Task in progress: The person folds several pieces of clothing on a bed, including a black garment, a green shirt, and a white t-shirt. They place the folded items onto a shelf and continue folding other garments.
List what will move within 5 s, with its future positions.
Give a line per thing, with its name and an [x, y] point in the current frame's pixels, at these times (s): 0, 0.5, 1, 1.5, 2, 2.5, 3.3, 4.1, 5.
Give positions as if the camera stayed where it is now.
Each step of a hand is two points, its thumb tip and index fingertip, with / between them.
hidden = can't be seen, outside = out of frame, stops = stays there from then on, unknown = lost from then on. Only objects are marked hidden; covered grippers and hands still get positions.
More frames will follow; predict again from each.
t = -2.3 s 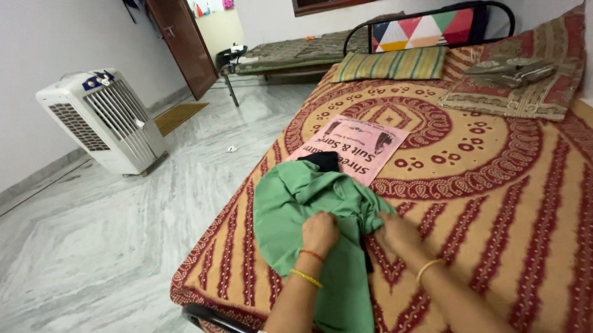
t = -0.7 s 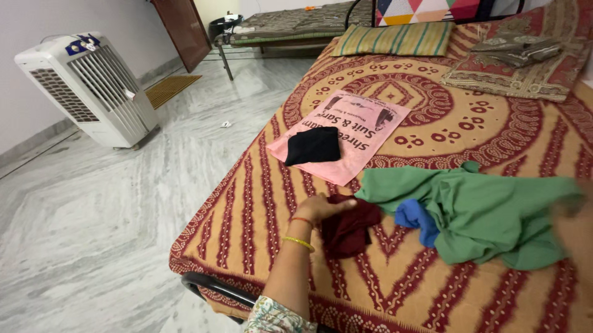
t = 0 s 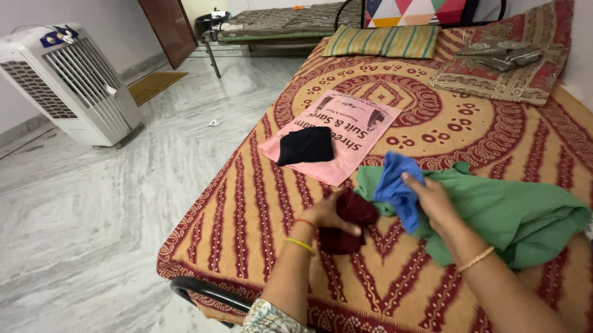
small blue cloth: [398, 190] [391, 218] [402, 232] [403, 230] [399, 227] [385, 237] [383, 257] [382, 249] [324, 177]
maroon cloth: [347, 220] [340, 217] [333, 206] [283, 195] [283, 208] stops
left hand: [353, 231]/[341, 191] [330, 188]/[321, 195] [323, 187]/[327, 188] [264, 180]/[256, 189] [382, 205]/[364, 188] [396, 213]/[396, 211] [395, 236]/[390, 230] [378, 254]/[369, 234] [320, 179]/[319, 180]
right hand: [403, 180]/[401, 184] [399, 202]/[391, 209] [408, 219]/[401, 220] [410, 218]/[401, 216] [410, 219]/[402, 213] [397, 241]/[396, 209] [400, 268]/[408, 256] [389, 246]/[393, 232] [341, 219]/[349, 214]

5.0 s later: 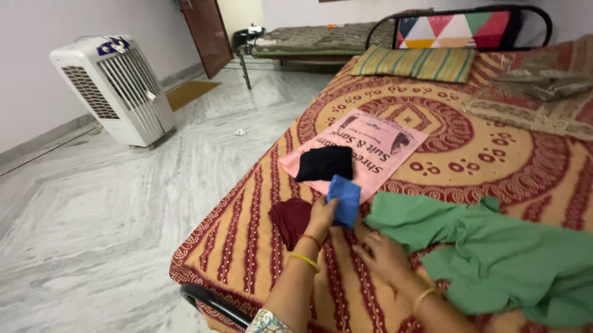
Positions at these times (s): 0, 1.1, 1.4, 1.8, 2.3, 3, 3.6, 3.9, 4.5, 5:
small blue cloth: [344, 200] [331, 156] stops
maroon cloth: [290, 220] [300, 207] [272, 187] [293, 204] [279, 201] [293, 204] [296, 200] [297, 200] [296, 206] [282, 185]
small black cloth: hidden [312, 225] [312, 225] [312, 225] [291, 206] [324, 217] [311, 219] [312, 218] [303, 203] [295, 188]
left hand: [339, 202]/[338, 202] [301, 216]/[299, 212] [258, 187]/[255, 182] [305, 214]/[301, 210] [275, 199]/[278, 197] [316, 223]/[309, 219] [297, 198]/[297, 199] [297, 198]/[297, 197] [300, 221]/[302, 208] [275, 196]/[268, 179]
right hand: [357, 247]/[366, 242] [369, 234]/[372, 238] [371, 234]/[371, 238] [373, 236]/[372, 241] [370, 235]/[368, 239] [371, 236]/[371, 240] [372, 235]/[371, 239] [372, 235]/[370, 238] [375, 238]/[375, 242] [381, 270]/[380, 262]

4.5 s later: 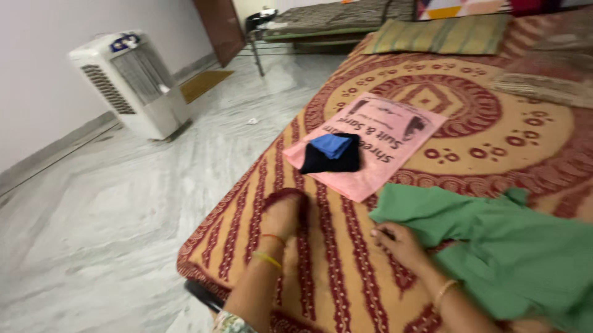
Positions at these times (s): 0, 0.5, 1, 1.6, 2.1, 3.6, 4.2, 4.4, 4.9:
green polo shirt: [500, 245] [500, 245] [500, 245] [498, 255] [489, 253] [516, 299] [468, 284] [462, 298] [454, 281]
maroon cloth: [285, 202] [261, 179] [246, 219] [257, 230] stops
small black cloth: [283, 204] [269, 188] [280, 242] hidden hidden hidden hidden hidden hidden
left hand: [295, 215]/[297, 202] [263, 191]/[255, 173] [278, 225]/[271, 222] [412, 261]/[403, 231] [392, 240]/[396, 231] [426, 298]/[443, 292] [411, 253]/[407, 225] [420, 253]/[413, 239] [409, 240]/[403, 235]
right hand: [373, 234]/[374, 238] [377, 270]/[376, 262] [426, 304]/[415, 277] [519, 308]/[536, 247] [533, 275]/[540, 256] outside/[409, 303] outside [460, 246]/[473, 243] [446, 234]/[444, 225]

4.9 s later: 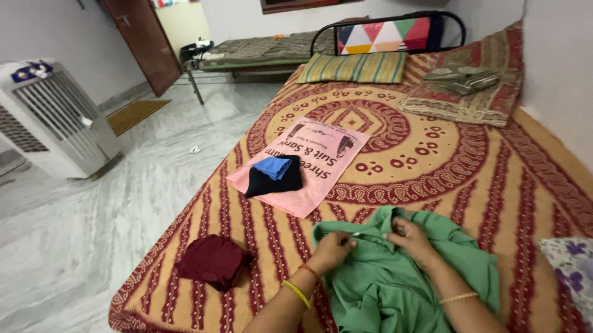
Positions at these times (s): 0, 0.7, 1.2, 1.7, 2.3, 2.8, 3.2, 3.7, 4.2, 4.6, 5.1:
left hand: [355, 246]/[350, 242] [351, 235]/[350, 234] [357, 243]/[353, 236] [354, 244]/[350, 237] [352, 245]/[347, 243] [359, 246]/[350, 239] [356, 238]/[346, 233] [354, 240]/[347, 236] [357, 242]/[347, 238] [359, 242]/[347, 240] [334, 229]/[323, 220]
right hand: [385, 236]/[383, 228] [369, 240]/[369, 234] [364, 238]/[362, 237] [364, 244]/[362, 238] [364, 245]/[360, 243] [362, 253]/[368, 245] [361, 245]/[364, 241] [364, 242]/[365, 238] [362, 247]/[368, 241] [369, 238]/[366, 240] [389, 208]/[386, 208]

